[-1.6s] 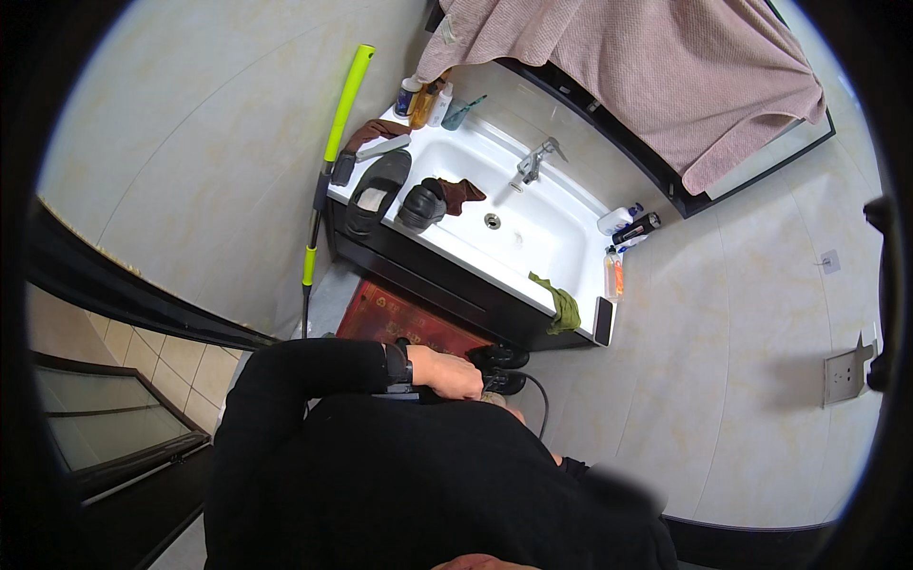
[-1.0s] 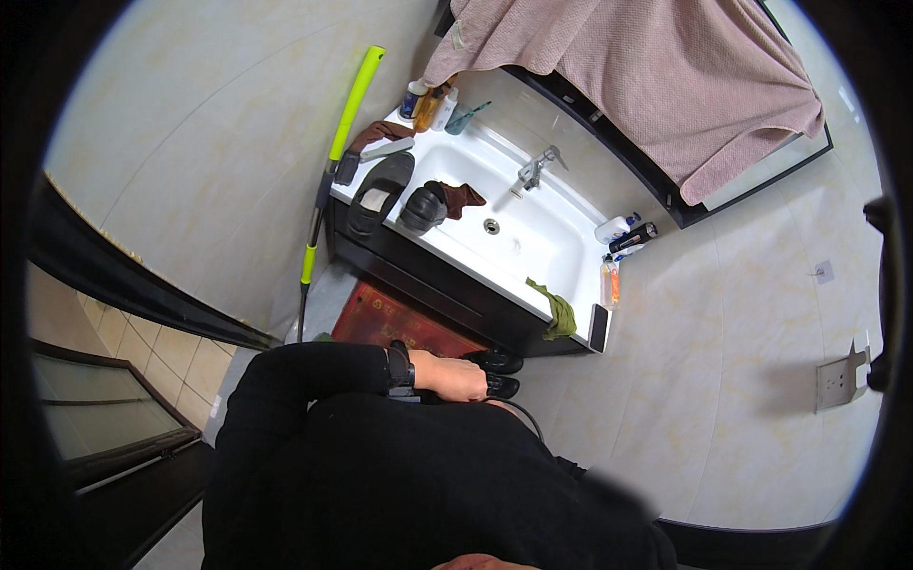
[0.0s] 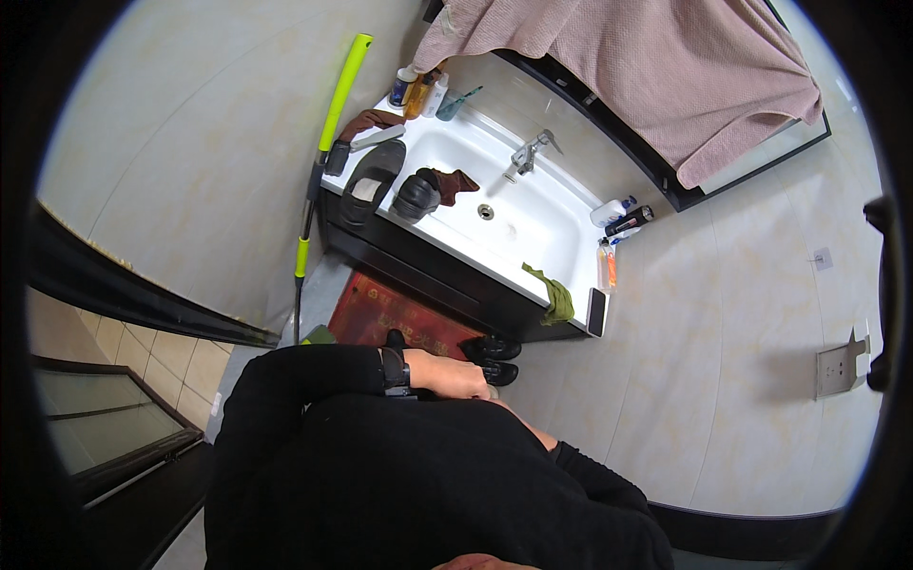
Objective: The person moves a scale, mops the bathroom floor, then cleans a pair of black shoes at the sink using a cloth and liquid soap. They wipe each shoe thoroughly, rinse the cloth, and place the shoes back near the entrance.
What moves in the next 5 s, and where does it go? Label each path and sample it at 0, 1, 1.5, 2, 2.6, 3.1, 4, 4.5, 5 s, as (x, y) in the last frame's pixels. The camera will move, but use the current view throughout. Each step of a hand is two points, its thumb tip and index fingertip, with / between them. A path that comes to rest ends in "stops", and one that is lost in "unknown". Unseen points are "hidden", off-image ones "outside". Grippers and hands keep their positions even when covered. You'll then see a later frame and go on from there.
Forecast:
left hand: (473, 404)/(472, 403) (462, 408)/(459, 407) (464, 414)/(464, 412) (463, 412)/(465, 411) (449, 422)/(445, 417) (445, 414)/(442, 410) (441, 415)/(445, 414) (453, 419)/(454, 417) (486, 378)/(495, 380)
right hand: (471, 416)/(466, 412) (466, 433)/(458, 429) (469, 424)/(460, 429) (472, 423)/(461, 426) (464, 427)/(465, 423) (459, 425)/(455, 431) (449, 418)/(449, 419) (455, 411)/(459, 411) (542, 299)/(538, 301)

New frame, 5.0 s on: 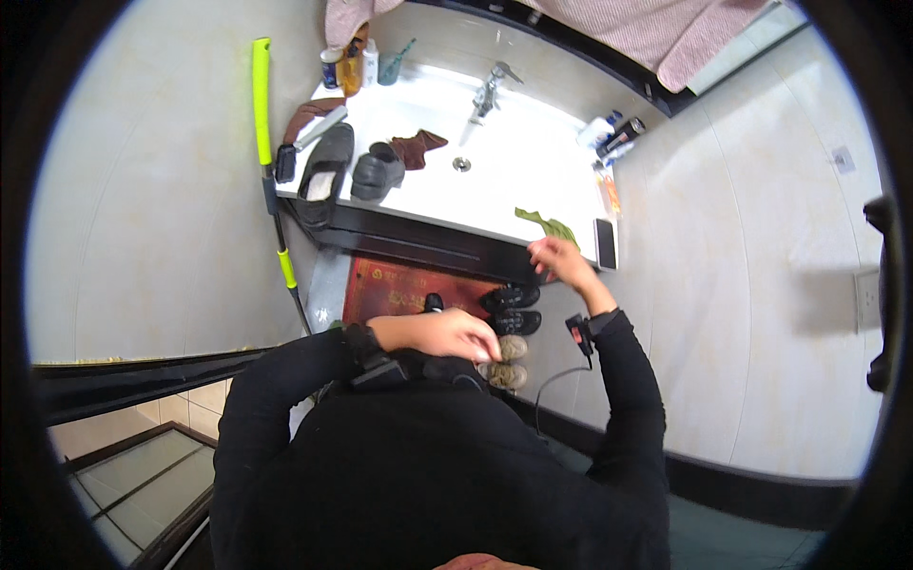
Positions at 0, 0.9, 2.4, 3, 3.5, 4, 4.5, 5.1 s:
black leather shoe: (377, 171) (389, 160) (392, 161) (428, 134) (403, 129) (387, 135) (422, 98) (401, 49)
dark brown cloth: (417, 148) (417, 148) (423, 179) (474, 77) (437, 79) (436, 75) (484, 103) (471, 111)
left hand: (482, 359)/(494, 357) (384, 186)/(380, 167) (375, 153)/(385, 154) (422, 123)/(439, 127) (432, 129)/(430, 125) (434, 137)/(428, 134) (408, 99)/(418, 100) (365, 46)/(391, 34)
right hand: (534, 250)/(531, 251) (468, 161)/(460, 167) (428, 183)/(433, 180) (456, 97)/(460, 85) (434, 105)/(434, 89) (433, 90)/(432, 85) (495, 79)/(485, 80) (463, 107)/(451, 106)

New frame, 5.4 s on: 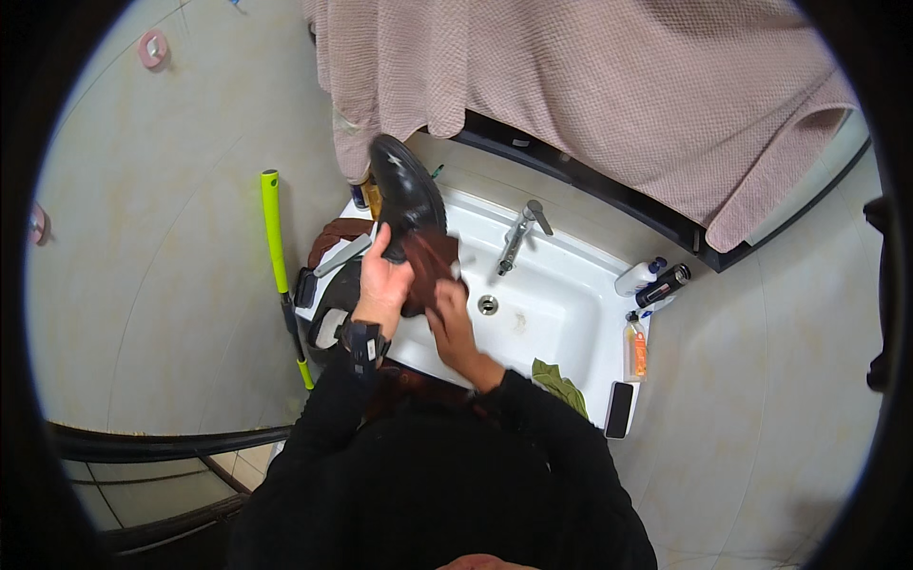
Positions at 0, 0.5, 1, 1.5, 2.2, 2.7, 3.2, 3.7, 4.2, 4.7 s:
black leather shoe: (411, 214) (422, 231) (413, 232) (449, 253) (470, 252) (443, 272) (416, 298) (428, 288) (421, 276) (400, 289)
dark brown cloth: (432, 265) (488, 281) (483, 284) (486, 323) (542, 221) (533, 287) (481, 255) (512, 270) (497, 236) (475, 262)
left hand: (384, 223)/(406, 210) (410, 235)/(421, 221) (415, 233)/(432, 227) (487, 270)/(490, 253) (469, 324)/(477, 312) (437, 282)/(446, 270) (454, 322)/(458, 310) (414, 268)/(455, 269) (420, 257)/(447, 261) (425, 268)/(452, 262)
right hand: (427, 312)/(425, 293) (464, 292)/(477, 266) (448, 303)/(449, 283) (525, 295)/(512, 277) (493, 231)/(515, 217) (556, 253)/(543, 254) (463, 279)/(480, 246) (515, 258)/(515, 249) (484, 260)/(499, 234) (443, 295)/(444, 250)

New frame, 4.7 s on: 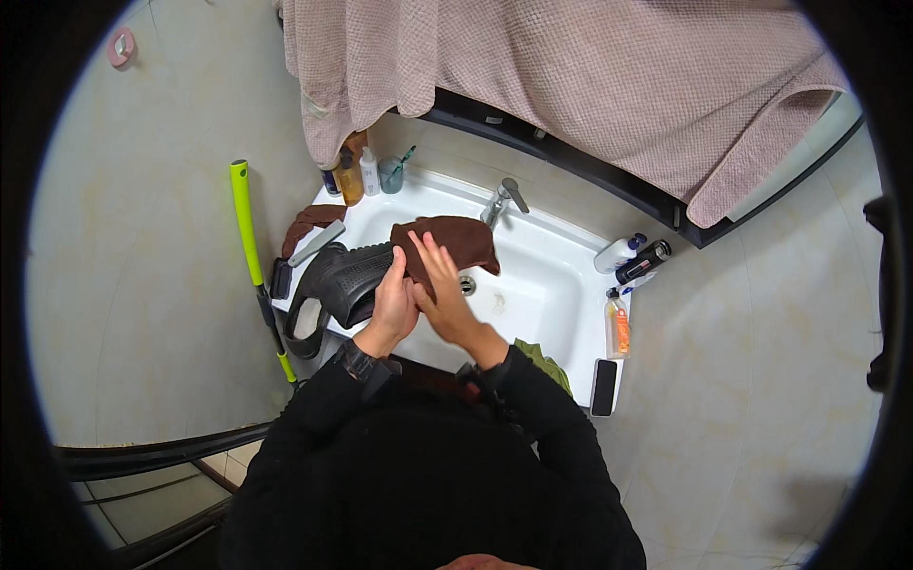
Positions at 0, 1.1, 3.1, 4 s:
black leather shoe: (374, 274) (405, 251) (420, 268) (434, 274)
dark brown cloth: (449, 242) (442, 272) (446, 258) (524, 260)
left hand: (398, 251)/(427, 244) (400, 255)/(406, 233) (413, 255)/(442, 249) (429, 269)/(439, 264)
right hand: (418, 278)/(418, 232) (417, 315)/(431, 272) (421, 300)/(428, 262) (549, 262)/(524, 250)

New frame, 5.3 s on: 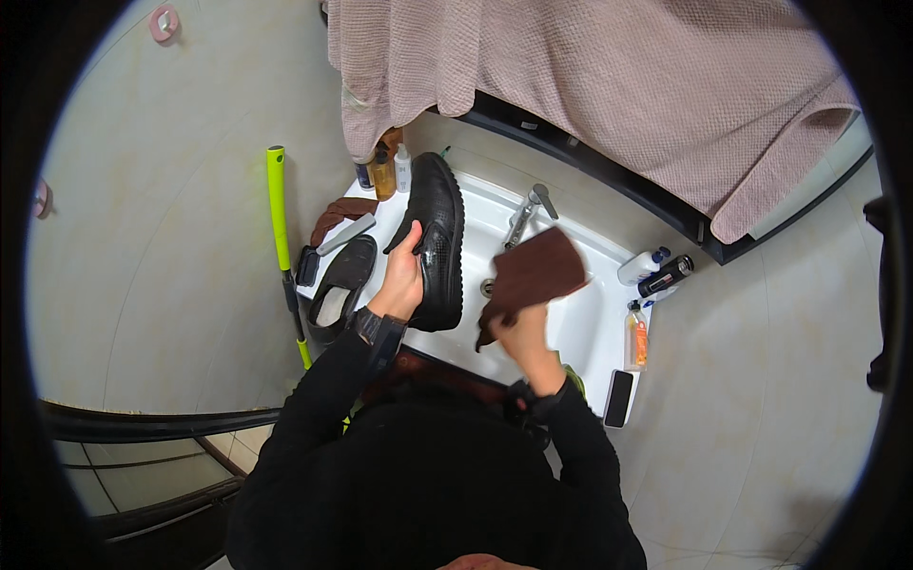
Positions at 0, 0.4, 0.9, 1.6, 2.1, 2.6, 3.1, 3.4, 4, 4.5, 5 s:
black leather shoe: (434, 242) (460, 223) (452, 269) (366, 294) (367, 316) stops
black leather shoe: (341, 289) (341, 289) (341, 289) (341, 289) (341, 282) (337, 262) (387, 187) (459, 229) (438, 248) (475, 253) (481, 255)
dark brown cloth: (534, 276) (486, 244) (481, 256) (489, 328) (483, 337) (499, 331) (534, 253) (483, 203) (511, 223) (530, 264) (522, 277)
left hand: (420, 223)/(450, 232) (457, 240)/(477, 238) (477, 278)/(479, 258) (415, 295)/(402, 302) (359, 283)/(345, 307) (322, 262)/(330, 260) (350, 197)/(375, 175) (434, 214)/(466, 202) (454, 230)/(488, 221) (432, 225)/(472, 221) (447, 238)/(489, 231)
right hand: (496, 303)/(497, 276) (462, 236)/(478, 209) (497, 211)/(496, 195) (495, 292)/(496, 289) (493, 305)/(492, 304) (529, 302)/(515, 301) (599, 234)/(562, 213) (474, 223)/(479, 204) (481, 230)/(478, 211) (574, 206)/(566, 204) (547, 197)/(551, 186)

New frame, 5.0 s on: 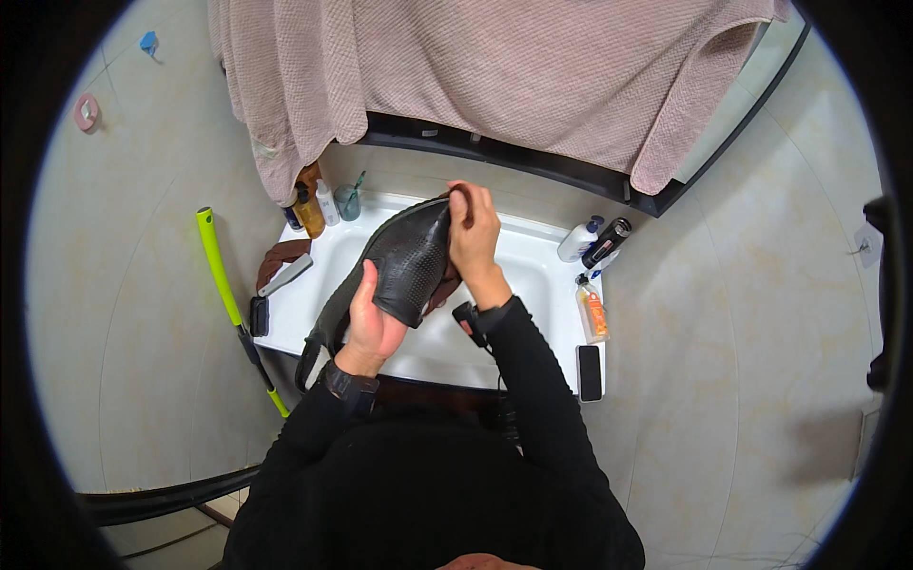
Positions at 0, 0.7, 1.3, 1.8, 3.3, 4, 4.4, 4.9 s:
black leather shoe: (397, 268) (384, 281) (369, 284) (379, 278) (385, 247) (390, 251) (408, 284) (407, 273)
dark brown cloth: (448, 279) (419, 246) (411, 249) (402, 231) (430, 315) (439, 253) (416, 253) (433, 274)
left hand: (365, 260)/(404, 244) (422, 288)/(418, 266) (411, 279)/(409, 262) (405, 289)/(401, 273) (371, 246)/(387, 235) (379, 241)/(396, 230) (403, 270)/(416, 262) (398, 262)/(412, 255)
right hand: (453, 197)/(456, 186) (414, 235)/(410, 227) (395, 272)/(388, 261) (396, 274)/(390, 265) (441, 286)/(436, 271) (433, 242)/(434, 222) (419, 261)/(416, 241) (423, 245)/(428, 233)

